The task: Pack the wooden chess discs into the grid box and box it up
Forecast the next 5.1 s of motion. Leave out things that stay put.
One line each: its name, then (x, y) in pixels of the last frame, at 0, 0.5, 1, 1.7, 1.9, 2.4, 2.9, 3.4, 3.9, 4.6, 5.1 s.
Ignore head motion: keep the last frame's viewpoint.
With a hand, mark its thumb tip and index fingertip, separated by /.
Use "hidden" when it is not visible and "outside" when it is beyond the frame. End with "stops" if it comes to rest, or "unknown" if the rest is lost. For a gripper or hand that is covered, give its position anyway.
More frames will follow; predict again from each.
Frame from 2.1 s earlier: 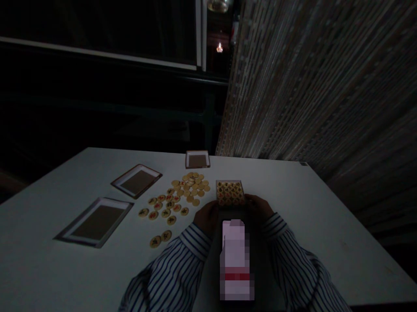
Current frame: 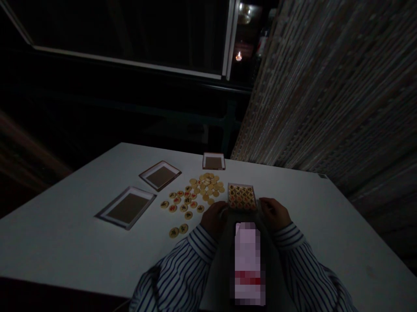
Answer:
round wooden chess disc with red character: (193, 196) (193, 196) hidden hidden hidden (194, 193) (204, 196) (220, 199) (229, 198) hidden hidden
left hand: (226, 210)/(229, 206) (209, 209)/(212, 204) (192, 196)/(192, 193) (194, 196)/(193, 195) (194, 196)/(194, 196) (195, 193)/(195, 189) (204, 196)/(205, 194) (219, 199)/(220, 197) (228, 200)/(228, 195) (238, 191)/(237, 189) (238, 193)/(238, 196)
right hand: (263, 204)/(259, 200) (241, 203)/(238, 200) (217, 205)/(215, 201) (210, 204)/(210, 202) (210, 204)/(210, 202) (212, 203)/(212, 200) (222, 202)/(220, 196) (235, 199)/(232, 194) (245, 191)/(242, 188) (252, 189)/(250, 190) (245, 190)/(243, 190)

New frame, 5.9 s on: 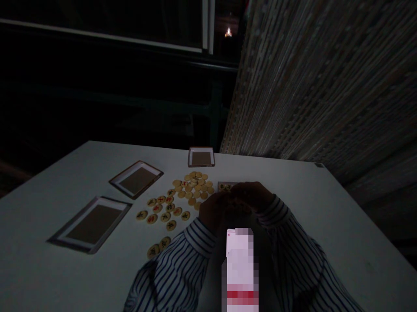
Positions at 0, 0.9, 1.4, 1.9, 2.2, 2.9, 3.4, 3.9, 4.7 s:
left hand: (227, 197)/(229, 194) (226, 194)/(229, 192) (218, 192)/(218, 190) (218, 197)/(220, 192) (219, 197)/(221, 193) stops
right hand: (234, 194)/(230, 194) (229, 197)/(227, 193) (239, 193)/(237, 186) (248, 194)/(245, 190) (249, 196)/(247, 194) (248, 202)/(246, 199) (249, 203)/(246, 200) stops

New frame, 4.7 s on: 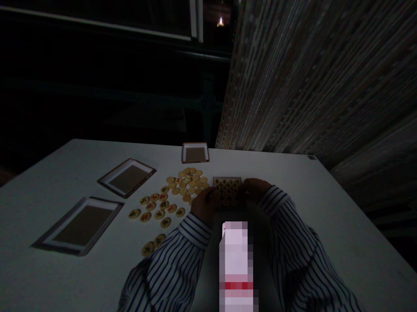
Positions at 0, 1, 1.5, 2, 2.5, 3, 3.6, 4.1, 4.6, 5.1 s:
left hand: (216, 193)/(216, 189) (217, 193)/(216, 189) (217, 194)/(216, 189) (217, 194)/(216, 189) (217, 194)/(217, 190) (216, 194)/(217, 190) (216, 194)/(217, 190) (214, 194)/(215, 188) (196, 197)/(197, 195) (149, 201)/(148, 198)
right hand: (245, 197)/(242, 197) (241, 196)/(239, 193) (239, 198)/(238, 196) (241, 195)/(238, 191) (246, 203)/(240, 186) (243, 207)/(241, 191) (243, 207)/(240, 191) (245, 204)/(245, 192) (244, 201)/(243, 196) (223, 194)/(225, 197)

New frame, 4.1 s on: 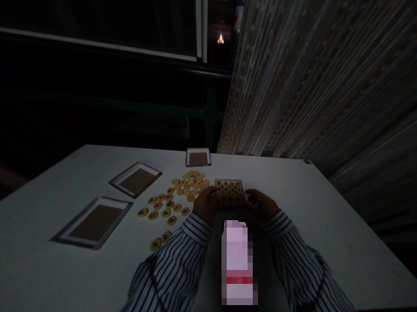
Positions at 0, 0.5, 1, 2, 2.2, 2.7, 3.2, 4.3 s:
round wooden chess disc with red character: (158, 205) (158, 205) hidden hidden hidden (157, 202) (158, 202) (188, 198)
left hand: (217, 194)/(217, 189) (200, 195)/(201, 194) (158, 198)/(157, 197) (160, 209)/(155, 205) (160, 209)/(156, 205) (159, 205)/(155, 199) (160, 204)/(156, 197) (190, 201)/(188, 193)
right hand: (245, 204)/(245, 193) (244, 201)/(243, 196) (225, 193)/(227, 197) (186, 197)/(187, 198) (184, 198)/(185, 199) (186, 198)/(187, 199) (190, 197)/(192, 198) (216, 192)/(214, 192)

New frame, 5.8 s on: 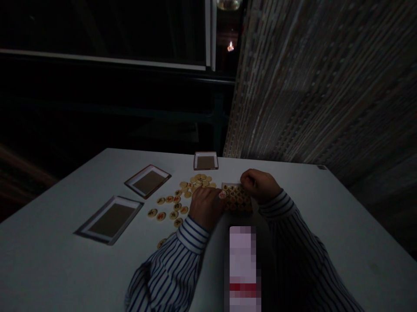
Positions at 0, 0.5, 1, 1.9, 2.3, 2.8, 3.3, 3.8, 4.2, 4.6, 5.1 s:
round wooden chess disc with red character: (222, 195) (230, 187) (235, 182) (236, 181) (238, 181) (238, 181) (240, 177) (241, 177) (243, 179) (243, 181) (247, 185)
left hand: (223, 198)/(223, 193) (231, 190)/(229, 185) (235, 186)/(234, 180) (237, 182)/(236, 179) (239, 182)/(237, 180) (239, 183)/(238, 179) (240, 179)/(237, 176) (243, 178)/(241, 176) (245, 179)/(243, 178) (243, 180)/(243, 180) (230, 180)/(230, 177)
right hand: (244, 181)/(242, 181) (251, 178)/(249, 179) (254, 177)/(253, 178) (250, 177)/(249, 178) (244, 181)/(244, 181) (242, 181)/(241, 179) (242, 178)/(238, 175) (243, 184)/(240, 177) (244, 185)/(241, 179) (243, 184)/(241, 180) (247, 188)/(247, 186)

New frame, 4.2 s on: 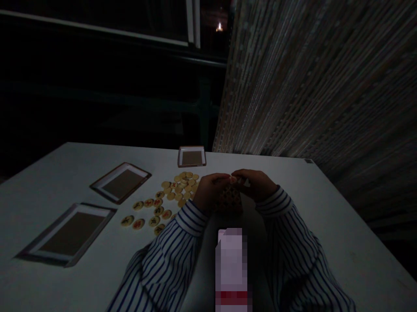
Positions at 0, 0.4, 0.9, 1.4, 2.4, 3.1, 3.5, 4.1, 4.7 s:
left hand: (235, 180)/(233, 178) (233, 181)/(232, 179) (218, 180)/(219, 176) (212, 182)/(212, 179) (211, 182)/(212, 179) (212, 182)/(212, 179) (212, 182)/(212, 179) (202, 171)/(203, 165) (146, 177)/(149, 169)
right hand: (234, 185)/(231, 178) (233, 185)/(231, 180) (237, 188)/(237, 185) (237, 192)/(237, 189) (239, 191)/(236, 188) (239, 193)/(237, 193) (239, 193)/(237, 192) (239, 182)/(236, 181) (225, 190)/(222, 188)

